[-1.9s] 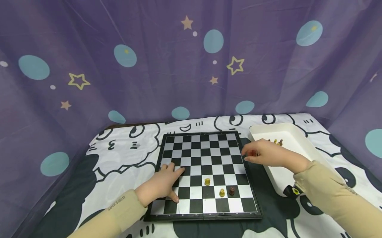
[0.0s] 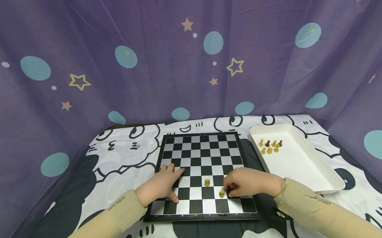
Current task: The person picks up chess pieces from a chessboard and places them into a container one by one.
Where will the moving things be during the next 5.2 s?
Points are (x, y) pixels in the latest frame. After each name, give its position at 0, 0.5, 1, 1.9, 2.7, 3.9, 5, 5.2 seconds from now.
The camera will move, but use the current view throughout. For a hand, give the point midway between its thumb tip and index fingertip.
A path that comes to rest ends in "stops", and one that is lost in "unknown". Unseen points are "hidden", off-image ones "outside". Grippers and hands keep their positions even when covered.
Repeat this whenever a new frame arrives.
dark brown chess piece: hidden (231, 191) (232, 189) (238, 169) hidden (274, 146) (283, 148) (283, 148)
right hand: (222, 195) (225, 195) (226, 192) (230, 171) (242, 158) (268, 146) (278, 148) (277, 148)

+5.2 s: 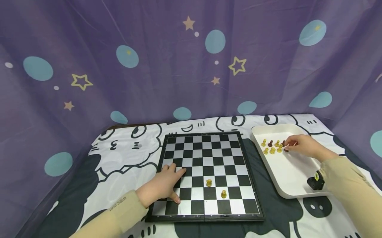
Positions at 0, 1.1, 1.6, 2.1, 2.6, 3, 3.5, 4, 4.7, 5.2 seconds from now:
right hand: (280, 148) (280, 148) (285, 144) (280, 137) (268, 137) (248, 141) (225, 153) (211, 169) (204, 184) (203, 186)

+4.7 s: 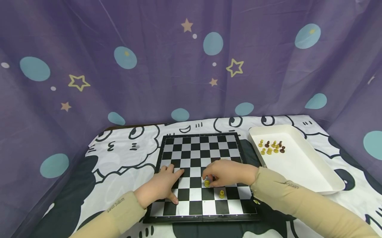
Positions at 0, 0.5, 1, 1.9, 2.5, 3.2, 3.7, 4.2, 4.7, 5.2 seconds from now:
yellow chess piece: (207, 183) (207, 183) (207, 183) (207, 175) (214, 166) (229, 164) (249, 153) (269, 140) (281, 137) (287, 139)
right hand: (202, 185) (201, 186) (201, 186) (202, 177) (209, 168) (223, 166) (244, 155) (263, 142) (274, 138) (281, 140)

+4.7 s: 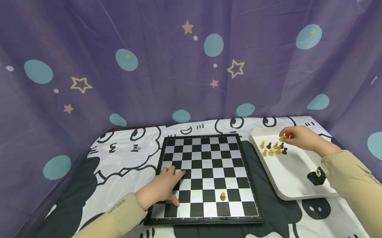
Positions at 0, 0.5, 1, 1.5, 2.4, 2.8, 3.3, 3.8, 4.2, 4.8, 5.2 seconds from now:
yellow chess piece: (282, 138) (289, 140) (289, 143) (289, 144) stops
right hand: (276, 140) (283, 141) (284, 144) (284, 146) (284, 146) (284, 144) (279, 139) (268, 137) (254, 141) (230, 157) (219, 173)

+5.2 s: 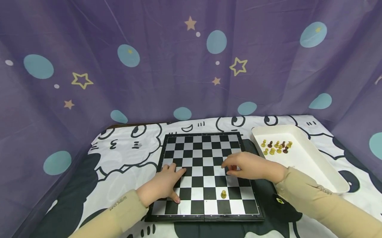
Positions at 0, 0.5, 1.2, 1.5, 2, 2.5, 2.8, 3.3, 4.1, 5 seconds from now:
yellow chess piece: (223, 194) (223, 194) (223, 194) (223, 193) (223, 193) (223, 194) (224, 193) (224, 186) (238, 162) (258, 146)
right hand: (220, 172) (217, 185) (215, 194) (216, 197) (217, 198) (218, 198) (218, 198) (219, 189) (233, 164) (253, 148)

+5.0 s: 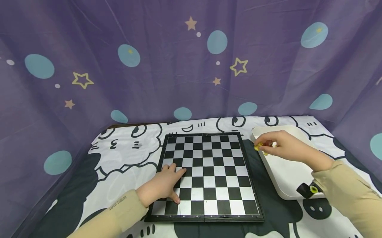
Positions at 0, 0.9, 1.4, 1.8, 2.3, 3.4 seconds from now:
yellow chess piece: (258, 147) (292, 140) (294, 144) (293, 148) stops
right hand: (253, 148) (284, 139) (288, 145) (288, 148) (287, 150) unknown

